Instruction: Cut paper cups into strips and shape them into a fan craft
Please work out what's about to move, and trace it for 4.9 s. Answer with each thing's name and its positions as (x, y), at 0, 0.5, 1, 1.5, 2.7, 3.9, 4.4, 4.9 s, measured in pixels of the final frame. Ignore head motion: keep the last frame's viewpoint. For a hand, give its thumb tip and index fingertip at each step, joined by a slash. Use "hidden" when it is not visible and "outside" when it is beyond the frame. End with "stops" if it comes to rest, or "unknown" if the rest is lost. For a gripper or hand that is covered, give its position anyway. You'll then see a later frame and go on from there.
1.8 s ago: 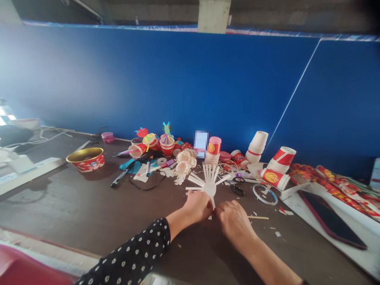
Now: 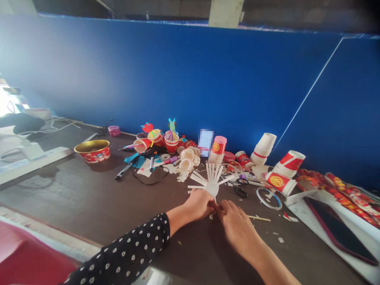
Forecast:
thin wooden stick: (253, 217) (258, 217) (255, 216) (252, 214) (252, 213) (250, 211) (249, 209) (247, 208)
left hand: (214, 211)/(215, 211) (214, 211)/(216, 212) (215, 212)/(215, 211) (214, 208)/(215, 208) (216, 209)/(216, 205) (213, 204)/(215, 205) (211, 204)/(214, 200) (214, 201)/(214, 203)
right hand: (223, 212)/(217, 214) (227, 220)/(218, 217) (224, 215)/(218, 217) (222, 212)/(217, 213) (223, 211)/(217, 213) (224, 212)/(215, 210) (223, 210)/(214, 204) (224, 210)/(214, 203)

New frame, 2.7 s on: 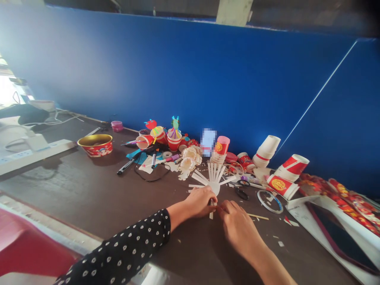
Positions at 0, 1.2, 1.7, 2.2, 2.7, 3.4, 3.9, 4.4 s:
thin wooden stick: (252, 215) (251, 213) (250, 211) (248, 210) (249, 210) (247, 207) (251, 208) (247, 207)
left hand: (216, 209)/(216, 205) (214, 204)/(215, 205) (211, 204)/(215, 200) (214, 202)/(214, 203) (213, 201)/(214, 203) (214, 201)/(215, 200) (213, 198)/(213, 203) (210, 197)/(214, 197)
right hand: (223, 212)/(217, 214) (224, 212)/(215, 210) (223, 211)/(214, 204) (224, 210)/(214, 203) (225, 212)/(214, 203) (223, 208)/(214, 199) (230, 209)/(217, 195) (225, 208)/(214, 199)

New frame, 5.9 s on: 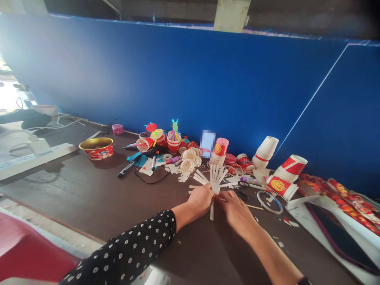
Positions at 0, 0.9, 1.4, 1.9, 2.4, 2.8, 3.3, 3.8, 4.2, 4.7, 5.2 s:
thin wooden stick: (250, 206) (250, 205) (252, 206) (252, 206) (252, 206) (252, 207) (252, 206) (229, 200) (235, 201) stops
right hand: (220, 202)/(213, 201) (224, 203)/(212, 200) (224, 201)/(215, 196) (222, 201)/(213, 198) (222, 201)/(214, 198) (222, 201)/(214, 198) (222, 199)/(215, 197) (223, 208)/(221, 196) (240, 205)/(247, 185) (240, 200)/(254, 185) (242, 194)/(238, 185)

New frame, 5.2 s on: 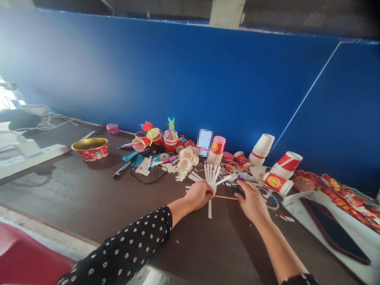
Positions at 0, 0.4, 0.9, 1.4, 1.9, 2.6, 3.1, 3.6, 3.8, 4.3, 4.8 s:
thin wooden stick: (232, 198) (250, 204) (225, 195) (223, 198) (249, 208) stops
right hand: (239, 192)/(235, 182) (220, 195)/(217, 198) (230, 194)/(226, 198) (228, 196)/(224, 200) (220, 207)/(217, 213) (215, 212)/(214, 220) (212, 215)/(214, 222) (213, 215)/(214, 218) (214, 215)/(217, 221) stops

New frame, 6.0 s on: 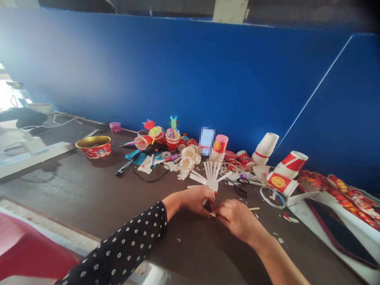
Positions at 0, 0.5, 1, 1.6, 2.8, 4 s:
thin wooden stick: (252, 209) (259, 219) (262, 225) hidden (263, 225) (256, 216)
left hand: (210, 218)/(214, 213) (210, 212)/(210, 215) (208, 212)/(211, 213) (214, 214)/(212, 214) (209, 211)/(210, 214) (209, 209)/(209, 214)

